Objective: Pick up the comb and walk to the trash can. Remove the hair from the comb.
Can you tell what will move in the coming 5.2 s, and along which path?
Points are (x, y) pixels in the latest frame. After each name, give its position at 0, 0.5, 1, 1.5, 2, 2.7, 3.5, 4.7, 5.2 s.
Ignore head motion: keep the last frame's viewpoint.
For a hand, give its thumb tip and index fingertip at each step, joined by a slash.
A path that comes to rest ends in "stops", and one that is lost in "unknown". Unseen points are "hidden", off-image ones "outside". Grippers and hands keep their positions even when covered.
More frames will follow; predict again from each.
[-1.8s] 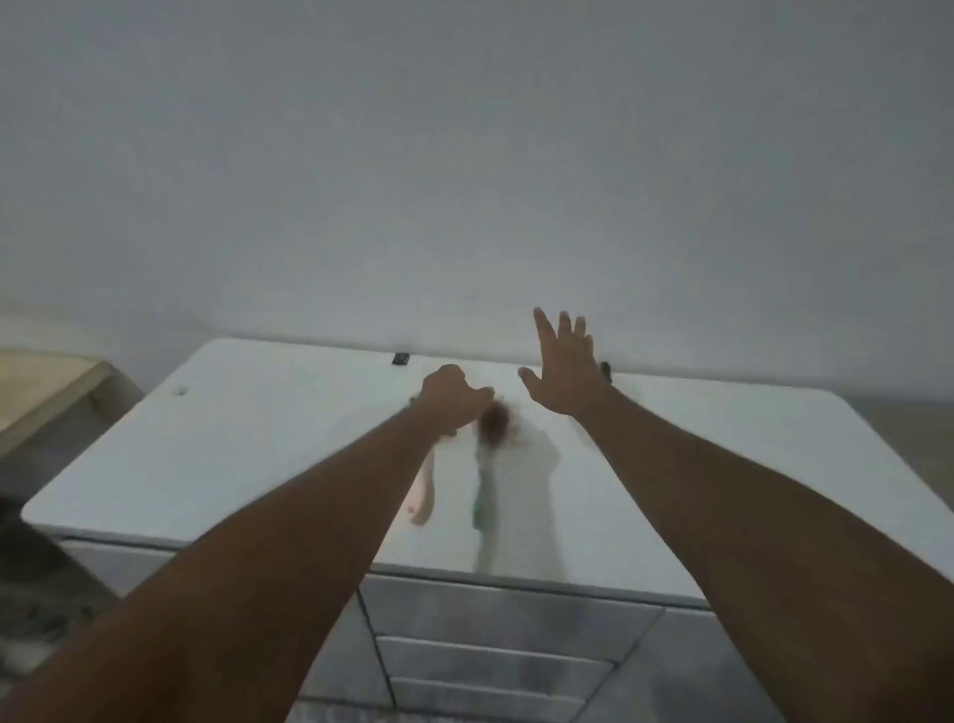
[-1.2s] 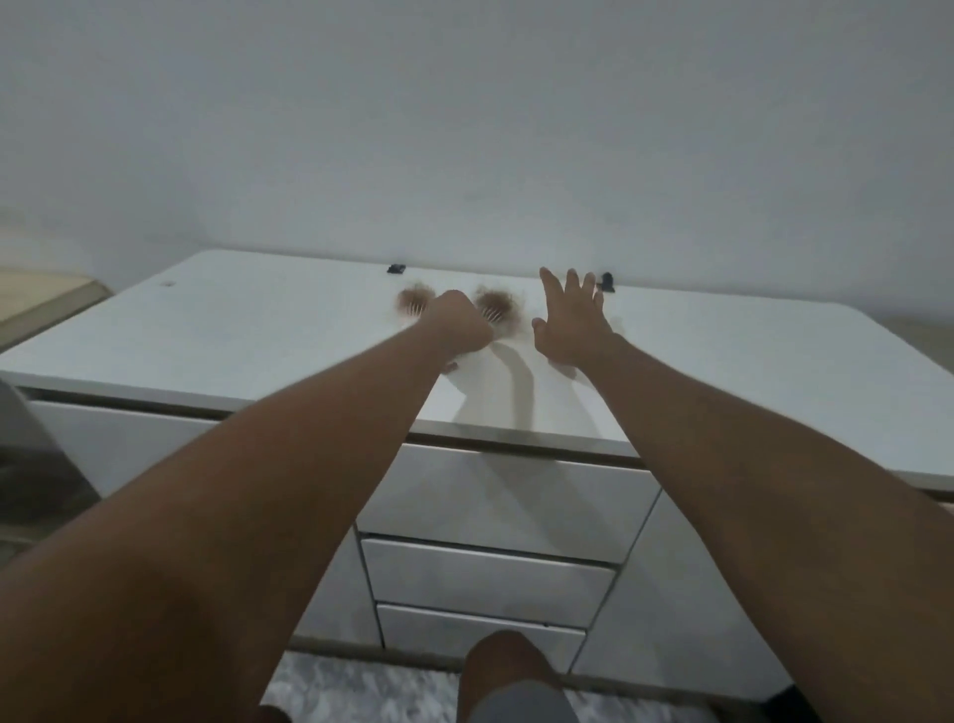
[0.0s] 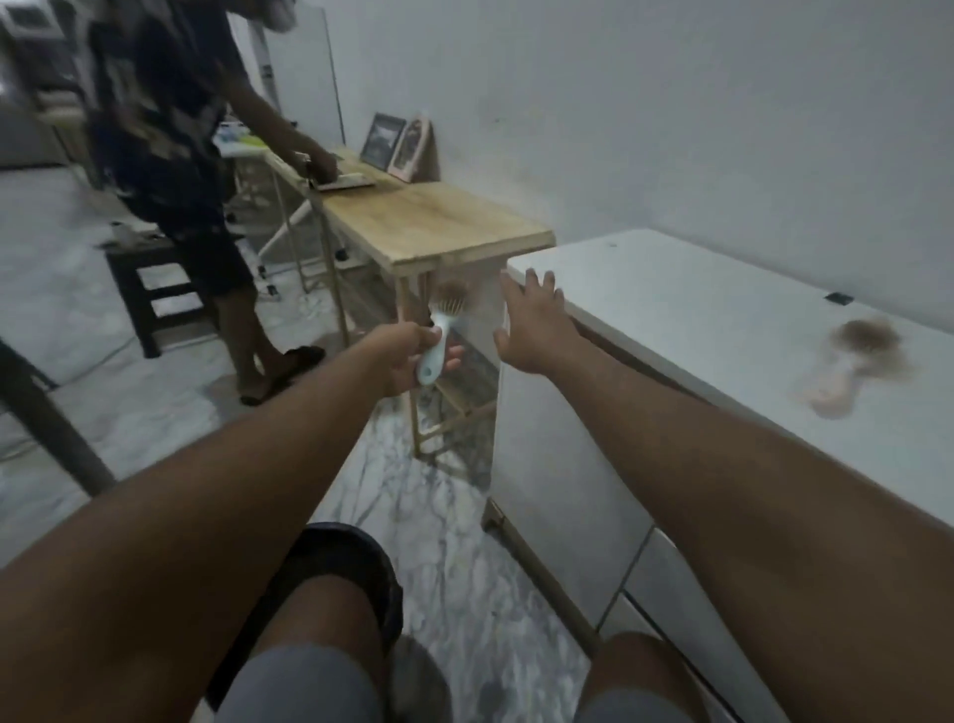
mint green hairbrush: (441, 331) (337, 410) (315, 470) (254, 572) (286, 596) (254, 625) (288, 609) (258, 601) (276, 604)
left hand: (443, 338)/(446, 341) (340, 420)/(352, 421) (315, 478)/(326, 478) (255, 588)/(265, 579) (289, 610)/(296, 601) (261, 632)/(276, 631) (283, 625)/(299, 615) (260, 621)/(278, 609) (274, 623)/(293, 614)
right hand: (497, 329)/(509, 270) (397, 397)/(406, 342) (350, 450)/(356, 401) (301, 543)/(303, 499) (311, 567)/(305, 547) (327, 543)/(324, 542) (297, 588)/(306, 558) (350, 609)/(350, 609) (301, 597)/(305, 548)

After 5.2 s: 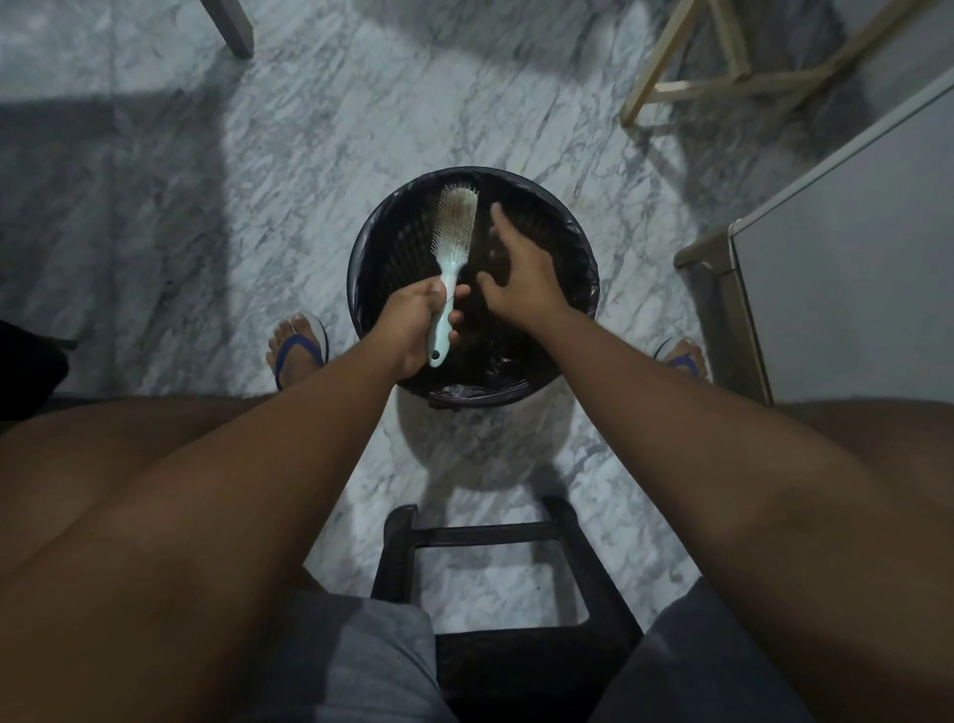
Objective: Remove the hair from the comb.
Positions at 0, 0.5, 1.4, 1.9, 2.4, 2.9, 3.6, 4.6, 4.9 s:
mint green hairbrush: (449, 270) (428, 277) (444, 268) (431, 239) (463, 273) (448, 272) (446, 271) (435, 287) (444, 279)
left hand: (443, 292)/(466, 290) (427, 296)/(448, 294) (436, 293)/(457, 291) (428, 262)/(449, 250) (456, 304)/(476, 282) (450, 306)/(466, 290) (442, 307)/(462, 286) (439, 323)/(455, 302) (441, 315)/(459, 294)
right hand: (482, 276)/(499, 209) (516, 228)/(508, 228) (475, 260)/(472, 249) (522, 329)/(521, 327) (483, 237)/(486, 237) (524, 203)/(519, 219) (512, 269)/(522, 257) (542, 142)/(534, 151) (508, 293)/(539, 234)

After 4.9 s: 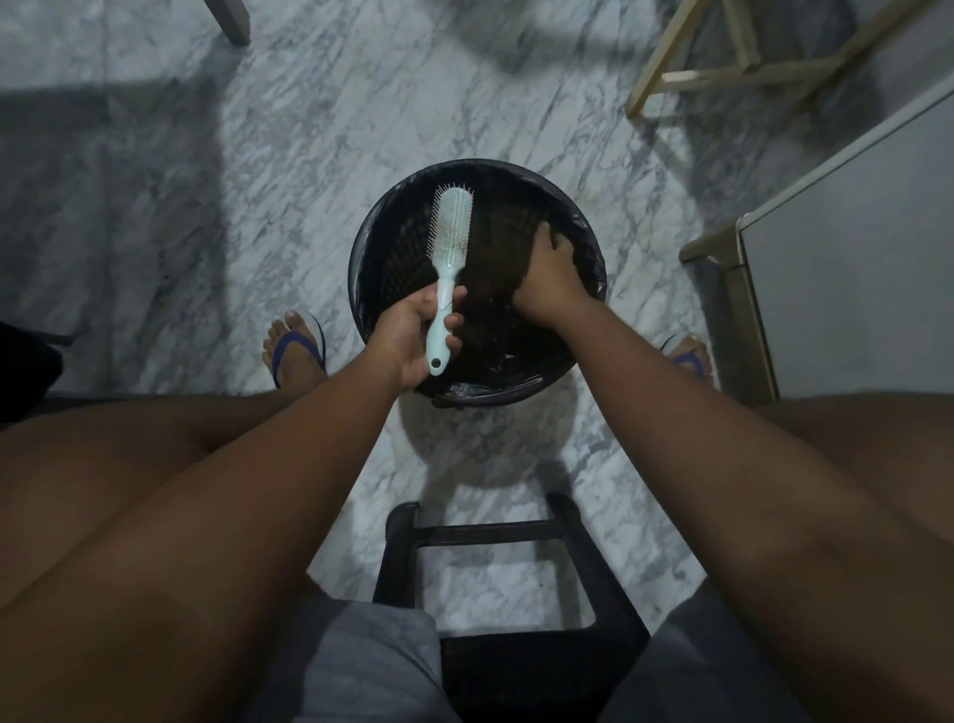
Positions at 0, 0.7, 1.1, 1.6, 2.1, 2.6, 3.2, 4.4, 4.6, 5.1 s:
left hand: (445, 311)/(463, 290) (448, 317)/(467, 295) (448, 313)/(466, 291) (444, 312)/(463, 291) (444, 295)/(463, 276) (448, 308)/(470, 289) (449, 313)/(467, 295) (454, 301)/(473, 280) (460, 297)/(478, 277) (446, 294)/(465, 273)
right hand: (513, 289)/(545, 228) (476, 220)/(481, 230) (532, 142)/(528, 158) (500, 287)/(530, 200) (519, 305)/(513, 310) (492, 213)/(491, 215) (489, 208)/(491, 205) (494, 259)/(508, 198) (495, 244)/(497, 218) (512, 292)/(520, 277)

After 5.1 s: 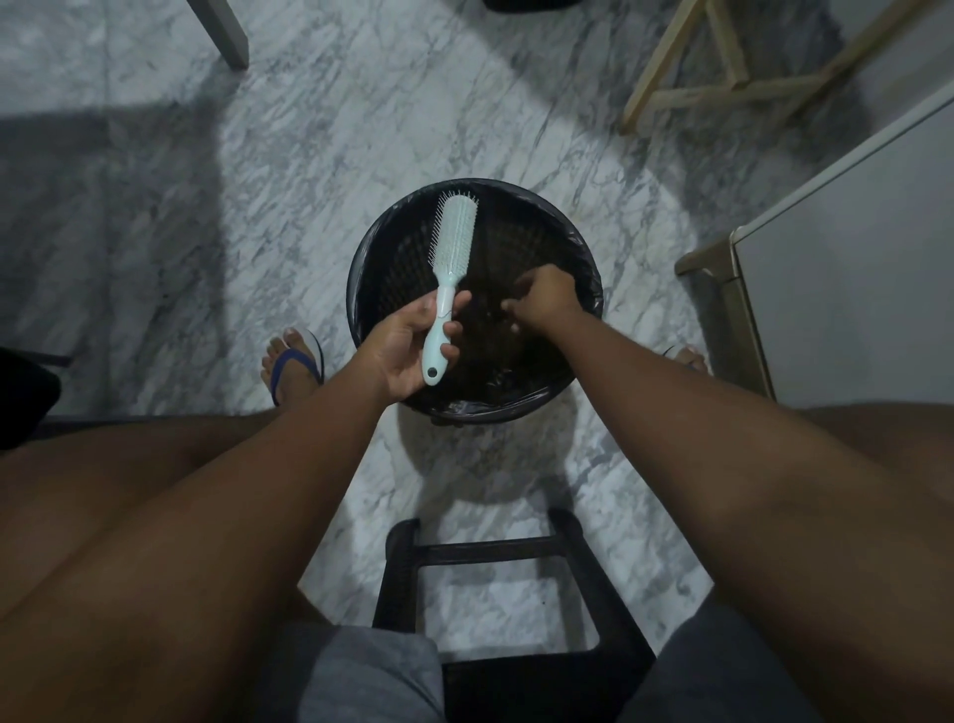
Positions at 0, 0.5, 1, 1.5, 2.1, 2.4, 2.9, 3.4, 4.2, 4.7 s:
mint green hairbrush: (447, 283) (461, 300) (446, 297) (450, 301) (463, 296) (455, 286) (460, 288) (459, 286) (464, 302) (464, 286)
left hand: (444, 313)/(462, 291) (451, 324)/(471, 308) (446, 330)/(461, 309) (447, 327)/(463, 307) (457, 320)/(474, 302) (452, 315)/(471, 295) (454, 308)/(474, 291) (459, 316)/(476, 291) (457, 332)/(477, 312) (455, 314)/(475, 296)
right hand: (510, 309)/(518, 294) (464, 232)/(481, 217) (524, 178)/(515, 200) (459, 262)/(479, 260) (478, 243)/(481, 255) (517, 212)/(520, 252) (451, 243)/(466, 249) (441, 245)/(465, 213) (478, 225)/(487, 221) (535, 229)/(524, 221)

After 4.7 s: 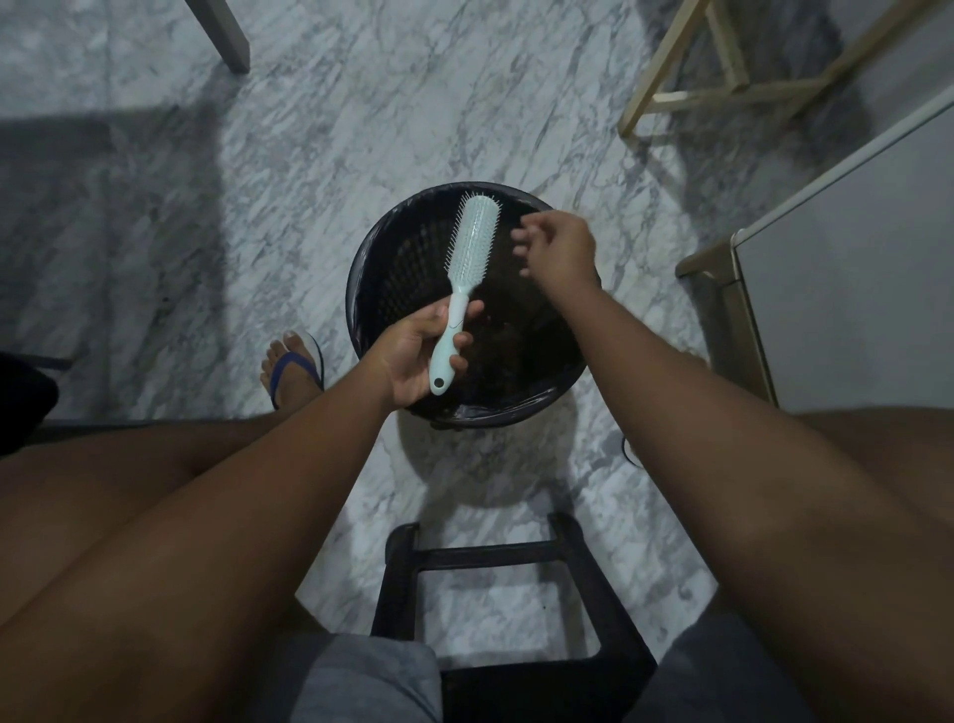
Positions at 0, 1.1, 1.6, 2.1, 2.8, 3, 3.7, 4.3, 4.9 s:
mint green hairbrush: (464, 289) (464, 302) (472, 314) (452, 293) (458, 292) (454, 291) (444, 302) (449, 295) (452, 302)
left hand: (454, 318)/(474, 299) (457, 327)/(476, 310) (460, 336)/(478, 318) (450, 324)/(470, 306) (457, 313)/(476, 295) (457, 322)/(473, 297) (444, 329)/(460, 310) (446, 319)/(464, 305) (452, 325)/(468, 308)
right hand: (534, 232)/(524, 224) (494, 203)/(498, 216) (461, 222)/(479, 219) (505, 214)/(516, 220) (447, 263)/(454, 260) (479, 224)/(478, 236) (506, 220)/(502, 227) (473, 268)/(475, 248) (446, 251)/(463, 256)

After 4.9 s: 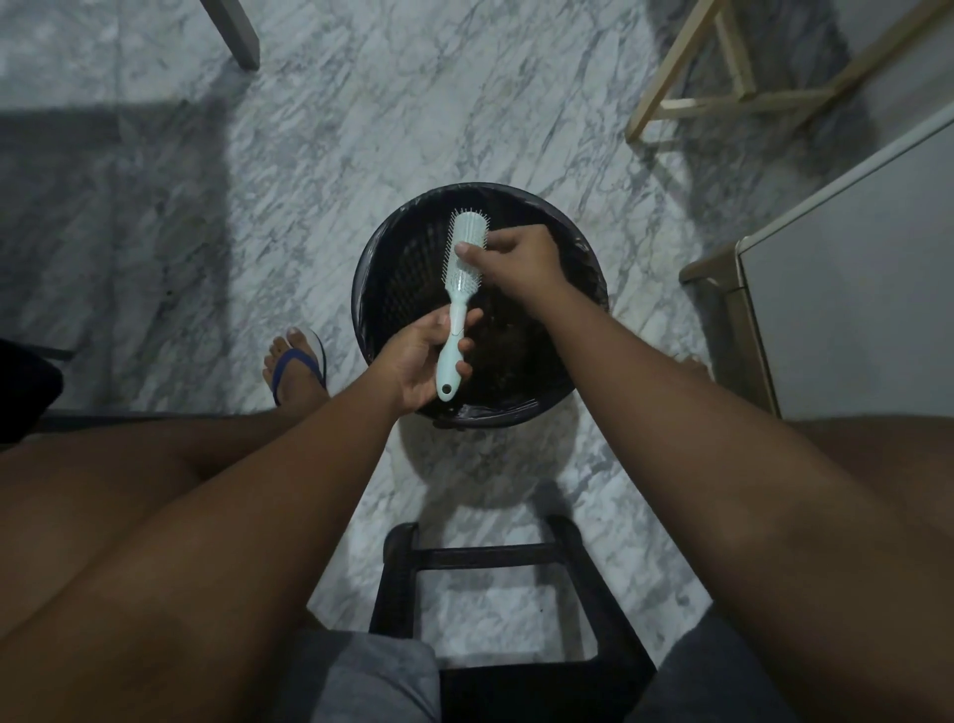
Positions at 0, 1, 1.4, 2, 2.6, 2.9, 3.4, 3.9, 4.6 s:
mint green hairbrush: (459, 301) (457, 304) (453, 306) (448, 308) (467, 300) (447, 299) (459, 276) (467, 303) (468, 320)
left hand: (458, 325)/(475, 308) (452, 327)/(472, 314) (448, 329)/(467, 315) (446, 335)/(465, 320) (459, 321)/(474, 309) (444, 323)/(460, 309) (457, 309)/(480, 289) (457, 329)/(480, 316) (459, 343)/(482, 333)
right hand: (454, 251)/(470, 256) (505, 214)/(495, 232) (505, 259)/(499, 257) (504, 238)/(497, 264) (493, 234)/(509, 256) (510, 213)/(502, 233) (490, 281)/(493, 309) (508, 239)/(506, 212) (479, 219)/(483, 241)

